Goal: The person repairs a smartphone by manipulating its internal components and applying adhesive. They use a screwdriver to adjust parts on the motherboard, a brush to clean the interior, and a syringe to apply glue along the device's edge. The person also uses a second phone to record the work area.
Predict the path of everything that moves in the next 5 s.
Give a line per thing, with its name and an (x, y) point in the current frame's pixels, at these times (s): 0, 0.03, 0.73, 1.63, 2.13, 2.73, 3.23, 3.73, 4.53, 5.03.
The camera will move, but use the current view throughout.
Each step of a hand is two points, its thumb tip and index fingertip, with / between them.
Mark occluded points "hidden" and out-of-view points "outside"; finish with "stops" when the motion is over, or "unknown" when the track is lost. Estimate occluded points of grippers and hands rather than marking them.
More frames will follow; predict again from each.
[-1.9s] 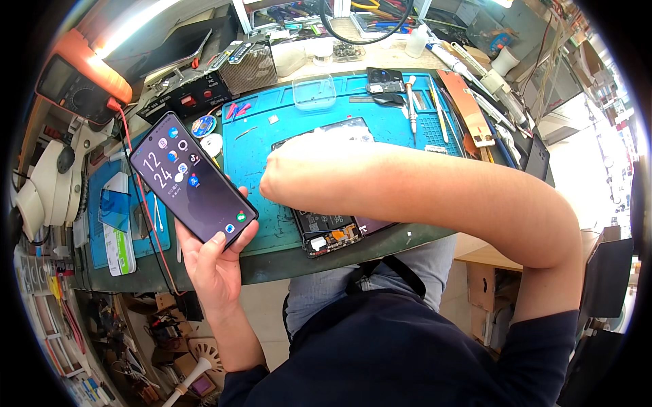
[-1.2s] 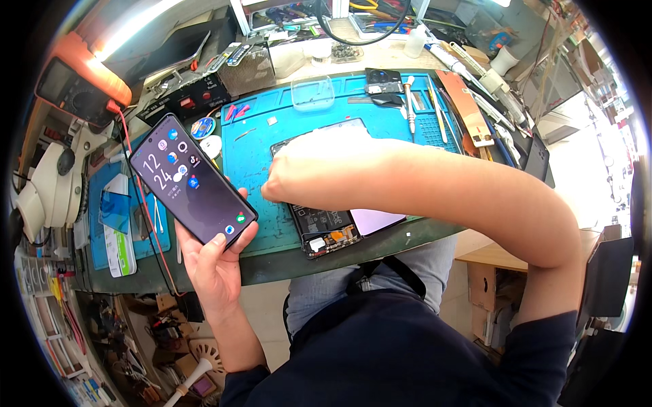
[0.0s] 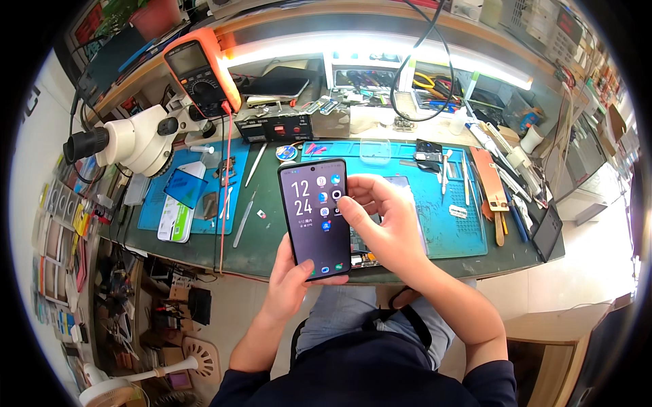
black smartphone with purple wallpaper: (317, 219) (318, 221) (336, 238) (327, 230) (330, 234) (336, 251) (394, 241) (412, 263) (403, 260) (402, 262)
left hand: (312, 259)/(312, 220) (313, 262)/(314, 222) (328, 277)/(338, 237) (336, 281)/(326, 233) (339, 286)/(329, 238) (351, 305)/(342, 253) (408, 291)/(396, 245) (417, 332)/(410, 261) (371, 386)/(391, 254) (379, 380)/(389, 255)
right hand: (341, 203)/(342, 184) (340, 202)/(343, 188) (370, 235)/(354, 220) (351, 271)/(349, 219) (365, 252)/(354, 224) (418, 251)/(418, 214) (431, 235)/(429, 194) (431, 232)/(431, 193) (410, 230)/(410, 193) (398, 245)/(393, 209)

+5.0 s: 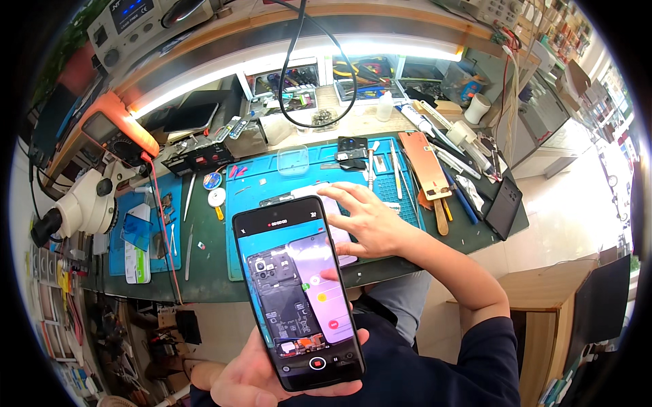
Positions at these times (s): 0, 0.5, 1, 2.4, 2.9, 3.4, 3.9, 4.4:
black smartphone with purple wallpaper: (297, 295) (313, 294) (313, 294) (315, 292) (314, 292) (312, 293) stops
left hand: (280, 402)/(296, 282) (306, 398)/(314, 280) (307, 399)/(319, 279) (311, 390)/(321, 277) (306, 389)/(321, 279) (309, 391)/(315, 277) stops
right hand: (330, 253)/(319, 218) (340, 249)/(330, 216) (332, 253)/(319, 223) (346, 289)/(331, 254) (354, 285)/(338, 250) (335, 271)/(324, 235) (342, 263)/(331, 228) (333, 268)/(323, 231)

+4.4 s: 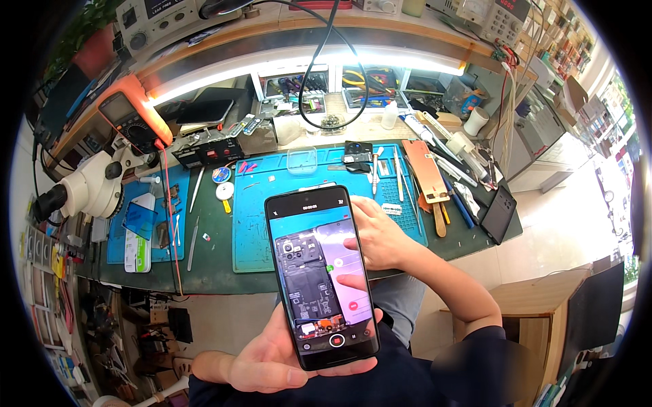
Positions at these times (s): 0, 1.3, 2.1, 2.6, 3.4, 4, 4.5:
black smartphone with purple wallpaper: (321, 279) (349, 288) (347, 286) (344, 285) (342, 281) (341, 279) (339, 276)
left hand: (318, 377)/(325, 266) (334, 397)/(355, 279) (333, 390)/(356, 276) (331, 388)/(349, 273) (322, 393)/(349, 263) (330, 381)/(348, 266) (331, 378)/(342, 264)
right hand: (336, 264)/(328, 229) (348, 255)/(331, 236) (352, 280)/(340, 251) (343, 249)/(335, 220) (346, 237)/(328, 224) (340, 241)/(323, 220) (347, 248)/(332, 224)

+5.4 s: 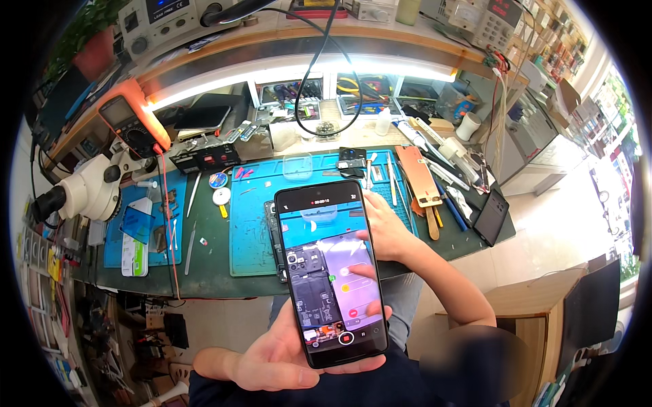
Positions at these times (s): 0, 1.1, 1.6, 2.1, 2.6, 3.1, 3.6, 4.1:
black smartphone with purple wallpaper: (331, 276) (325, 257) (302, 256) (201, 266) (190, 249) (199, 242) stops
left hand: (320, 384)/(338, 264) (336, 321)/(325, 252) (320, 337)/(306, 250) (235, 308)/(207, 264) (153, 261)/(192, 246) (183, 261)/(180, 250) (276, 273)/(272, 257) (282, 267)/(280, 255)

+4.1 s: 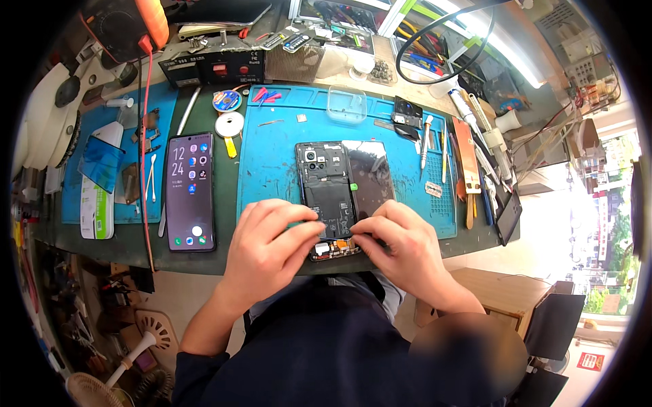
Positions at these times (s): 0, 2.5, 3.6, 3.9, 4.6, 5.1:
phone display panel with copper back: (371, 187) (371, 187) (371, 187) (371, 187) (372, 194) (422, 162)
left hand: (311, 238)/(316, 224) (322, 260)/(327, 231) (321, 261)/(327, 247) (320, 261)/(325, 247) (322, 261)/(326, 246) (314, 248)/(323, 225)
right hand: (361, 237)/(362, 230) (353, 243)/(358, 234) (357, 246)/(362, 240) (354, 246)/(360, 238) (374, 251)/(374, 201) (460, 191)/(453, 175)

